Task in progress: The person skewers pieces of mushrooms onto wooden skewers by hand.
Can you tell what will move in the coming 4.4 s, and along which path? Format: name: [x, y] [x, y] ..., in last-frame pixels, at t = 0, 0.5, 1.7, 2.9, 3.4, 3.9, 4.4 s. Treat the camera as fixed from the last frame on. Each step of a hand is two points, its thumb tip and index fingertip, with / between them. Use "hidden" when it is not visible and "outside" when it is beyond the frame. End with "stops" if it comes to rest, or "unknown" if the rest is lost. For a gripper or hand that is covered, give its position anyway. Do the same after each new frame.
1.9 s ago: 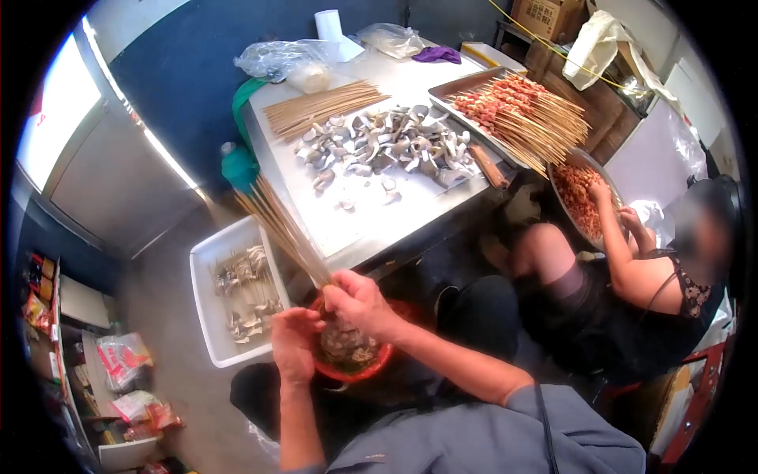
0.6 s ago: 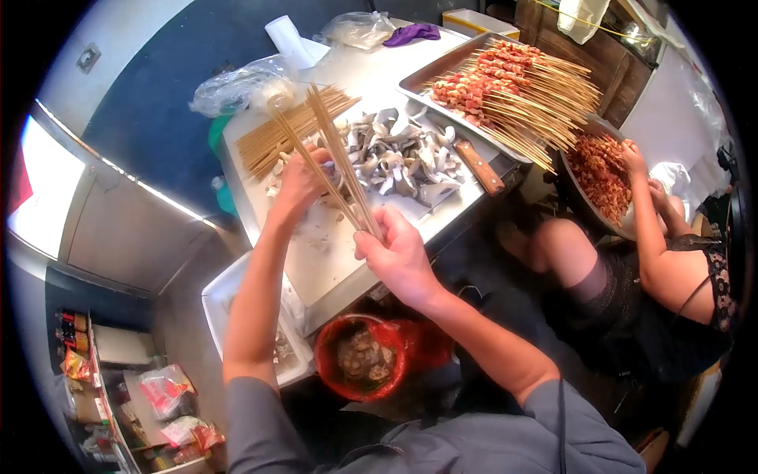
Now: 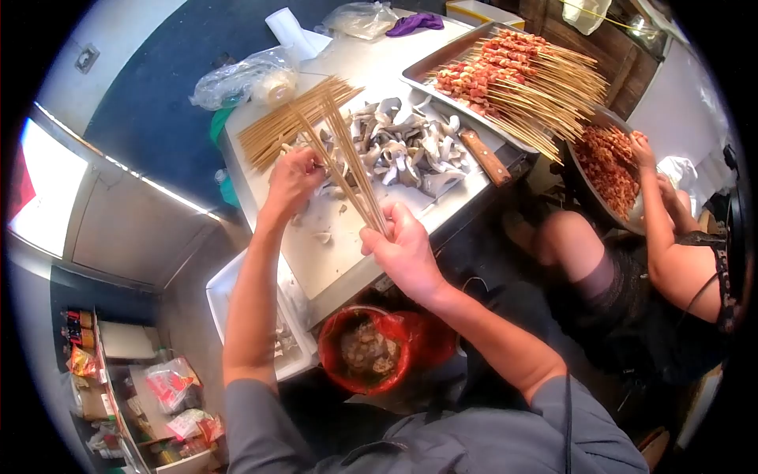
bundle of wooden skewers: [358, 175] [326, 204] [328, 214] [320, 218] [336, 206] [345, 202] [326, 216]
pale oyster mushroom piece: [317, 166] [271, 194] [262, 216] [240, 219] [291, 228] [295, 224] [285, 243]
gray and white mushroom piece: hidden hidden hidden hidden hidden [276, 206] [242, 221]
left hand: [317, 174]/[320, 164] [280, 196]/[277, 191] [257, 225]/[256, 212] [235, 229]/[230, 223] [281, 215]/[279, 204] [275, 208]/[278, 204] [242, 228]/[234, 215]
right hand: [365, 232]/[370, 223] [351, 255]/[353, 255] [349, 268]/[356, 269] [349, 271]/[360, 275] [354, 261]/[358, 266] [357, 259]/[361, 265] [350, 273]/[355, 279]

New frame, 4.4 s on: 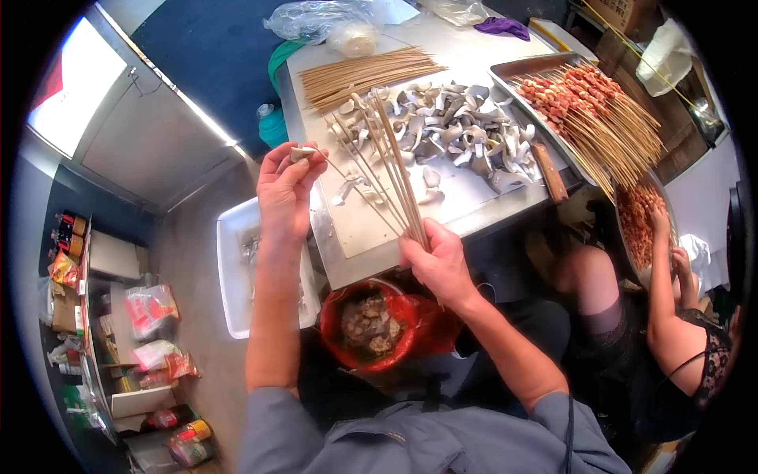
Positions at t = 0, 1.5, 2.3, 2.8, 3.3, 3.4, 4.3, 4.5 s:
bundle of wooden skewers: [398, 175] [406, 175] [450, 160] [421, 169] [407, 174] [407, 174] [435, 160] [434, 161]
pale oyster mushroom piece: [345, 191] [376, 193] [406, 164] [373, 183] [359, 193] [360, 192] [391, 171] [391, 173]
gray and white mushroom piece: [302, 153] [359, 183] [360, 178] [361, 175] [346, 188] [346, 187] [379, 167] [378, 168]
dark-capped mushroom piece: hidden hidden [381, 147] [334, 142] [322, 140] [323, 139] [377, 154] [376, 156]
left hand: [301, 161]/[294, 145] [347, 175]/[342, 180] [383, 151]/[377, 142] [320, 152]/[319, 145] [310, 148]/[307, 142] [311, 147]/[308, 141] [345, 138]/[345, 126] [342, 149]/[338, 141]
right hand: [405, 242]/[407, 249] [410, 241]/[411, 248] [439, 215]/[439, 218] [423, 231]/[424, 237] [415, 241]/[414, 246] [414, 239]/[414, 242] [431, 224]/[430, 229] [430, 225]/[429, 230]

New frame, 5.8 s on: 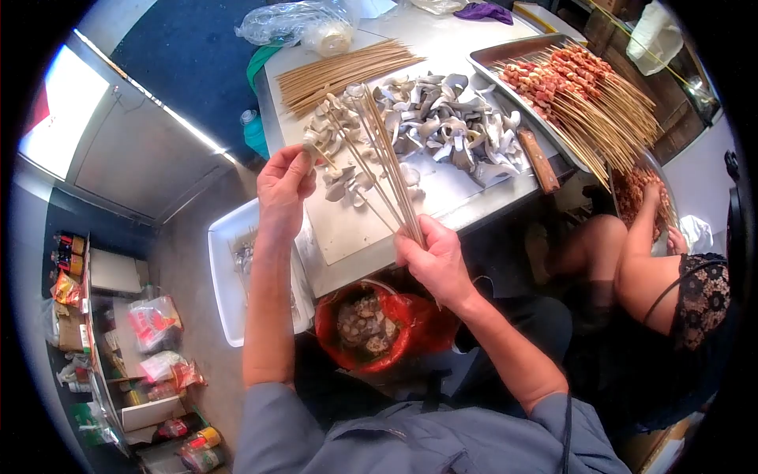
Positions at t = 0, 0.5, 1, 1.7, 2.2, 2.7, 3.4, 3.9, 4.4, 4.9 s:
bundle of wooden skewers: [392, 172] [388, 174] [383, 177] [383, 178] [405, 177] [421, 160] [385, 181] [389, 178] [414, 165] [416, 164]
pale oyster mushroom piece: [352, 193] [351, 194] [342, 204] [341, 206] [363, 192] [378, 175] [348, 205] [353, 201] [370, 180] [374, 181]
gray and white mushroom piece: [338, 190] [335, 192] [328, 199] [328, 201] [351, 185] [365, 169] [336, 199] [340, 197] [358, 174] [362, 174]
dark-capped mushroom piece: [333, 175] [336, 178] [330, 184] [330, 186] [355, 174] [372, 159] [340, 187] [346, 186] [356, 175] [368, 164]
small gray mushroom piece: [307, 152] [298, 154] [295, 149] [306, 154] [355, 166] [373, 151] [338, 182] [345, 178] [357, 167] [370, 156]
gray oyster mushroom piece: hidden hidden hidden hidden hidden [337, 131] [313, 148] [333, 162] [349, 154] [367, 147]
left hand: [303, 152]/[309, 149] [299, 153]/[296, 147] [291, 153]/[288, 150] [292, 156]/[291, 159] [329, 137]/[329, 138] [344, 137]/[336, 139] [296, 151]/[302, 147] [315, 163]/[313, 163] [340, 124]/[332, 120] [322, 127]/[327, 118]
right hand: [400, 240]/[403, 247] [399, 241]/[401, 247] [397, 245]/[397, 251] [395, 244]/[396, 248] [402, 240]/[402, 247] [417, 225]/[417, 233] [396, 248]/[395, 252] [397, 246]/[395, 251] [411, 233]/[410, 239] [415, 228]/[413, 235]

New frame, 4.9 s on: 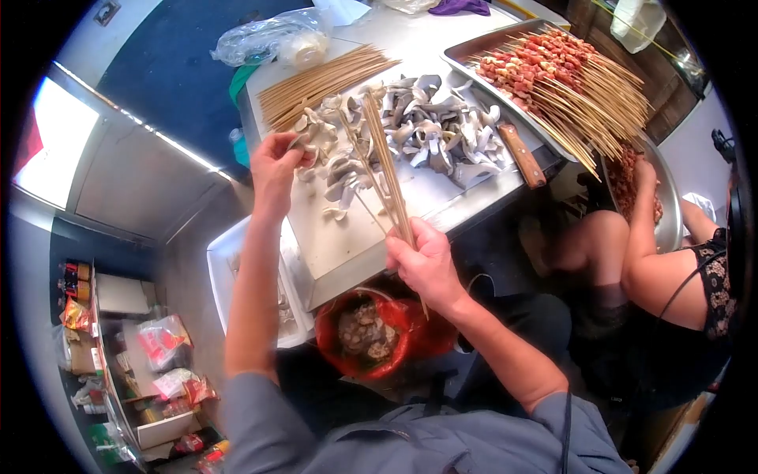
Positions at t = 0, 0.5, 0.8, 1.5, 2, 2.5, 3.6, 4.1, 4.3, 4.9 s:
bundle of wooden skewers: [388, 174] [374, 184] [372, 185] [374, 183] [372, 185] [374, 186] [378, 183] [372, 190] stops
pale oyster mushroom piece: [348, 196] [336, 209] [334, 209] [332, 211] [332, 216] [338, 218] [342, 214] [338, 218] stops
gray and white mushroom piece: [335, 190] [323, 205] [321, 206] [320, 207] [319, 211] [327, 213] [331, 209] [327, 214] stops
dark-capped mushroom piece: [340, 179] [327, 193] [326, 193] [324, 195] [324, 200] [333, 201] [337, 196] [331, 200] stops
small gray mushroom piece: [341, 171] [326, 187] [326, 187] [324, 188] [323, 193] [331, 194] [335, 190] [330, 194] stops
gray oyster mushroom piece: [338, 162] [323, 179] [321, 181] [319, 182] [317, 186] [326, 186] [330, 183] [323, 188] stops
curved gray and white mushroom piece: [300, 142] [294, 157] [294, 156] [291, 156] [293, 163] [315, 187] [318, 179] [314, 183] stops
white-stemmed mushroom piece: hidden hidden hidden hidden hidden hidden [280, 142] [297, 172] [302, 176] [293, 169]
left hand: [297, 145]/[301, 136] [295, 160]/[286, 156] [294, 160]/[282, 157] [289, 162]/[278, 162] [284, 165]/[281, 171] [313, 183]/[304, 190] [275, 146]/[273, 143] [292, 175]/[293, 168] [292, 173]/[299, 165] [281, 169]/[289, 161]
right hand: [392, 239]/[392, 245] [381, 251]/[381, 257] stops

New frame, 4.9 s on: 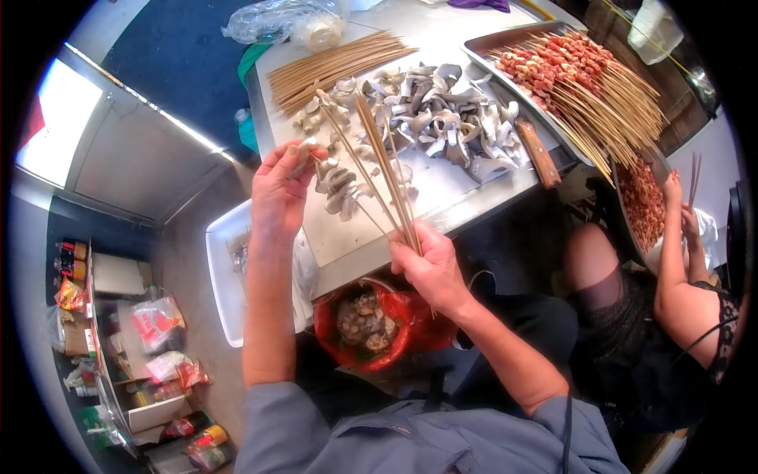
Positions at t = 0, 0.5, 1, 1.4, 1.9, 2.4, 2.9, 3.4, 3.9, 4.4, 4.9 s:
bundle of wooden skewers: [386, 178] [386, 177] [380, 181] [385, 178] [388, 178] [384, 177] [351, 200] [272, 270] [273, 304] [291, 316] [296, 321]
pale oyster mushroom piece: [348, 206] [347, 208] [342, 214] [344, 210] [346, 208] [348, 208] [354, 273] hidden hidden hidden hidden
white-stemmed mushroom piece: [304, 150] [294, 156] [305, 154] [306, 152] [312, 154] [333, 166] [321, 249] hidden hidden hidden hidden
left hand: [291, 149]/[300, 142] [294, 154]/[294, 140] [297, 160]/[292, 145] [284, 152]/[288, 146] [292, 154]/[295, 152] [321, 167]/[314, 164] [324, 241]/[313, 239] [250, 308]/[256, 296] [231, 320]/[229, 307] [216, 328]/[210, 319] [218, 325]/[218, 319]
right hand: [397, 245]/[396, 249] [396, 245]/[395, 249] [393, 251]/[391, 251] [393, 248]/[392, 252] [394, 248]/[393, 251] [392, 244]/[389, 244] [366, 271]/[363, 270] [315, 311]/[327, 309] [310, 344]/[318, 348] [324, 351]/[335, 349] [321, 360]/[321, 357]

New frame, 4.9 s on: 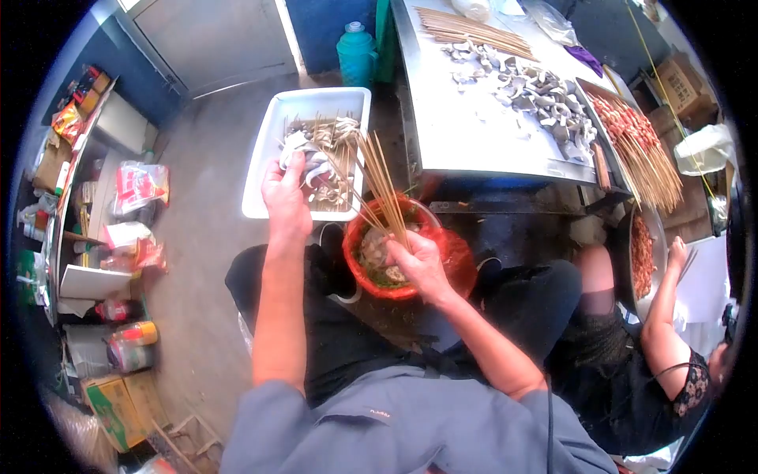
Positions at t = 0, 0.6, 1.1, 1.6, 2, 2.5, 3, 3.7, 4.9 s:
bundle of wooden skewers: [383, 192] [379, 198] [396, 196] [397, 198] [396, 200] [394, 200] [401, 199] stops
left hand: [298, 153]/[298, 149] [308, 156]/[302, 149] [308, 156]/[303, 150] [291, 159]/[285, 150] [289, 158]/[283, 150] [292, 159]/[286, 150] [321, 165]/[312, 152] [311, 152]/[313, 144] [327, 168]/[331, 168]
right hand: [390, 243]/[385, 242] [388, 250]/[382, 248] [394, 247]/[395, 242] [400, 251]/[399, 245] [399, 253]/[398, 249] [397, 254]/[396, 251] [398, 253]/[397, 247] [402, 249]/[401, 245] [409, 250]/[411, 245]

